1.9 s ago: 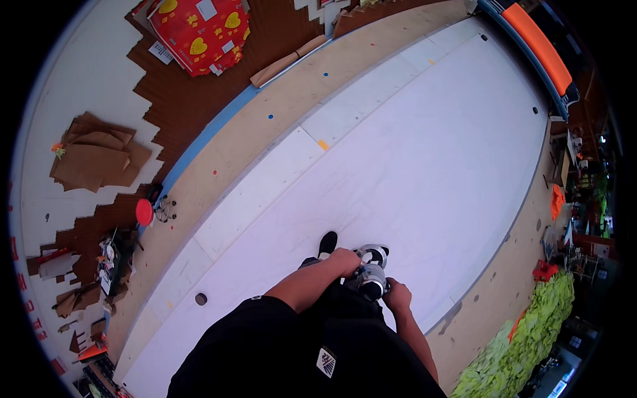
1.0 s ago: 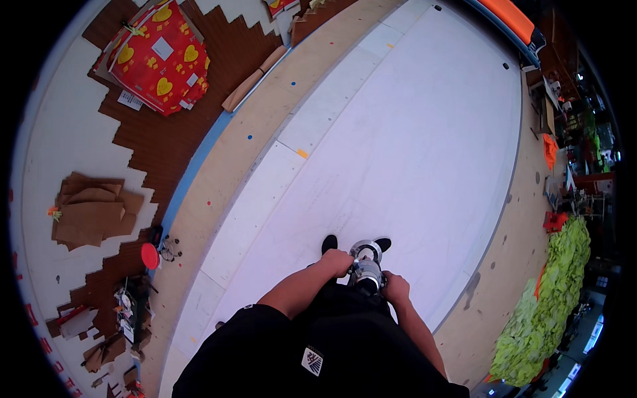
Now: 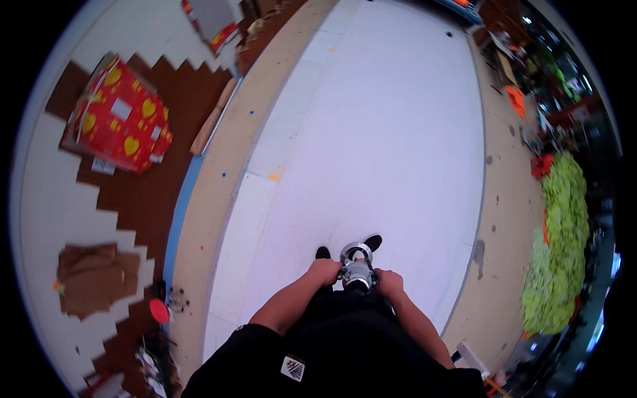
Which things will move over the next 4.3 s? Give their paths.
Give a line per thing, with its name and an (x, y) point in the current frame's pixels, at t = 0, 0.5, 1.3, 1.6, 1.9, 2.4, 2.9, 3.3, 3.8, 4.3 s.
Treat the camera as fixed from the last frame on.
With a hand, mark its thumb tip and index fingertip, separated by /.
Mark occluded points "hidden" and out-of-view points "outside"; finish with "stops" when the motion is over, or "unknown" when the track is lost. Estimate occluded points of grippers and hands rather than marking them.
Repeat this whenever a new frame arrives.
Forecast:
silver and blue cloth drilling machine: (357, 271) (363, 267) (393, 269) (418, 271) (436, 271) (455, 267) (462, 262) (465, 249) (464, 223) (472, 215)
left hand: (333, 278)/(335, 272) (338, 272)/(342, 264) (378, 266)/(377, 262) (405, 269)/(403, 265) (424, 269)/(423, 265) (446, 261)/(444, 259) (454, 256)/(451, 252) (456, 242)/(454, 240) (453, 214)/(452, 212) (463, 206)/(461, 204)
right hand: (376, 284)/(375, 275) (378, 282)/(378, 275) (405, 282)/(404, 273) (427, 288)/(426, 274) (442, 288)/(443, 276) (458, 281)/(460, 273) (466, 276)/(467, 270) (470, 263)/(470, 256) (471, 238)/(470, 232) (478, 231)/(476, 224)

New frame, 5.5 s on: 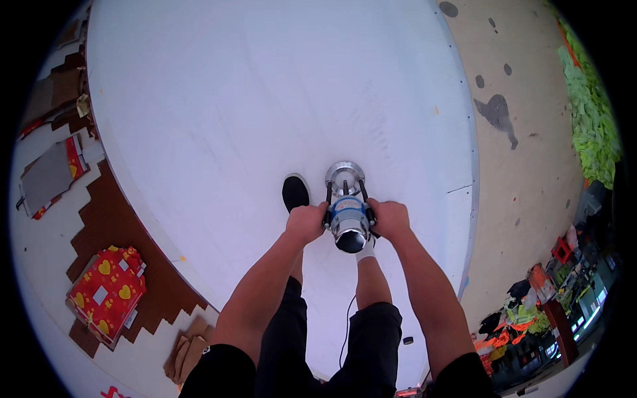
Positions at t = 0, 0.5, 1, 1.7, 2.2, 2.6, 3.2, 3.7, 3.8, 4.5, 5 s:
silver and blue cloth drilling machine: (347, 210) (348, 208) (347, 207) (346, 212) (366, 258) (395, 255) stops
left hand: (318, 224)/(325, 206) (322, 224)/(326, 202) (322, 223)/(326, 203) (318, 227)/(325, 207) (339, 258)/(344, 251) (370, 252)/(382, 241) (369, 253)/(381, 241) (366, 257)/(378, 242) (367, 257)/(379, 243) (368, 253)/(381, 239) (372, 257)/(382, 244)
right hand: (375, 223)/(373, 207) (375, 217)/(373, 202) (375, 214)/(372, 201) (373, 223)/(370, 209) (381, 279)/(384, 258) (405, 271)/(412, 258) (406, 271)/(411, 260) (407, 269)/(411, 259) stops

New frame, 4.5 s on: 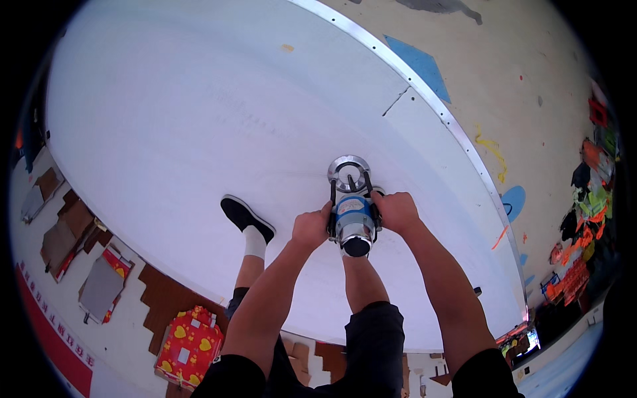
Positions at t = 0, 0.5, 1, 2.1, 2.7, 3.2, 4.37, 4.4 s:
silver and blue cloth drilling machine: (352, 209) (355, 211) (264, 164) (258, 154) (259, 154) (265, 154) (271, 177) (274, 171)
left hand: (323, 223)/(330, 201) (325, 227)/(330, 207) (230, 175)/(242, 158) (223, 167)/(237, 145) (225, 166)/(237, 145) (230, 162)/(244, 142) (241, 199)/(248, 179) (242, 196)/(249, 174)
right hand: (382, 215)/(380, 200) (384, 218)/(379, 203) (296, 185)/(296, 169) (288, 174)/(289, 159) (288, 172)/(290, 159) (295, 169)/(296, 154) (308, 190)/(301, 169) (309, 183)/(303, 163)

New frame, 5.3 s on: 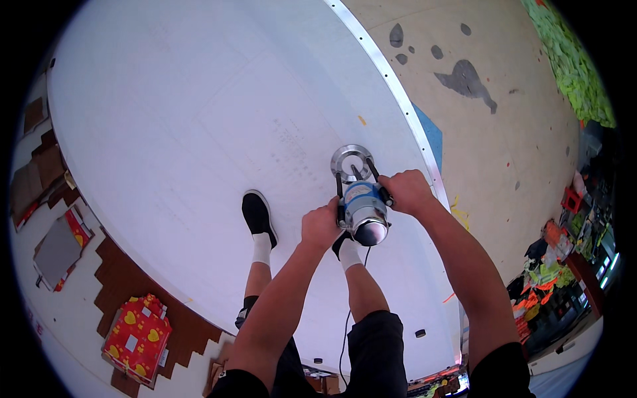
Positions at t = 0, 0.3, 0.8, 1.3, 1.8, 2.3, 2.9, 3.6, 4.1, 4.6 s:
silver and blue cloth drilling machine: (361, 196) (362, 195) (362, 196) (360, 191) (337, 228) (283, 242) (284, 242) (287, 244) (276, 237) (270, 228)
left hand: (336, 221)/(337, 198) (338, 221)/(338, 198) (336, 219)/(338, 199) (333, 213)/(338, 192) (312, 252)/(313, 231) (271, 265)/(268, 246) (273, 262)/(269, 244) (273, 264)/(271, 246) (263, 260)/(260, 239) (260, 252)/(257, 232)
right hand: (394, 199)/(389, 188) (396, 200)/(389, 186) (396, 200)/(389, 186) (392, 194)/(386, 182) (368, 228)/(364, 218) (308, 241)/(303, 232) (309, 241)/(302, 231) (314, 244)/(305, 233) (301, 235)/(295, 226) (293, 223)/(288, 214)

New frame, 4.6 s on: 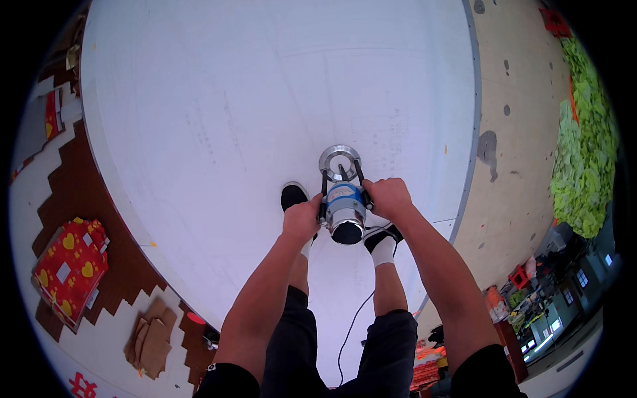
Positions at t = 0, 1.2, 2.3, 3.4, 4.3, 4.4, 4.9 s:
silver and blue cloth drilling machine: (343, 197) (346, 193) (427, 185) (426, 184) (424, 182) (420, 177) (413, 167)
left hand: (313, 218)/(320, 196) (319, 213)/(323, 191) (400, 200)/(407, 180) (398, 200)/(403, 179) (397, 199)/(401, 178) (393, 195)/(398, 173) (386, 188)/(389, 165)
right hand: (375, 202)/(373, 192) (377, 197)/(371, 184) (451, 195)/(449, 184) (450, 192)/(448, 182) (449, 188)/(447, 179) (445, 185)/(444, 175) (440, 173)/(438, 163)

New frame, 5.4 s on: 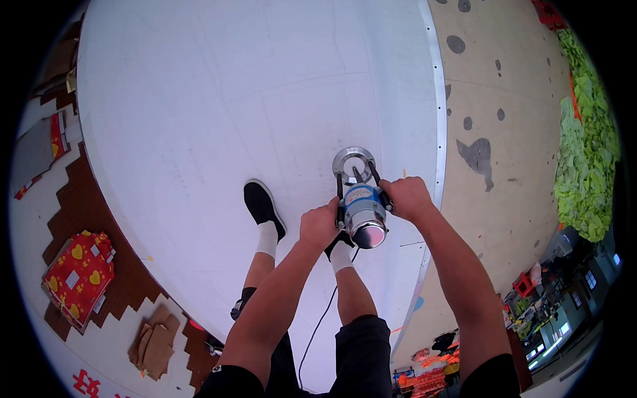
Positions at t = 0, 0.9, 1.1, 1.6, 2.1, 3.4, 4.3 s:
silver and blue cloth drilling machine: (361, 199) (357, 197) (357, 197) (354, 195) (351, 209) (304, 207) (306, 202)
left hand: (335, 222)/(337, 199) (339, 227)/(333, 200) (337, 227)/(332, 199) (328, 217)/(331, 193) (325, 232)/(327, 208) (283, 230)/(283, 208) (282, 223)/(285, 201)
right hand: (393, 201)/(390, 192) (390, 200)/(386, 190) (390, 200)/(385, 190) (387, 197)/(382, 185) (382, 213)/(379, 202) (335, 209)/(330, 198) (336, 200)/(331, 191)

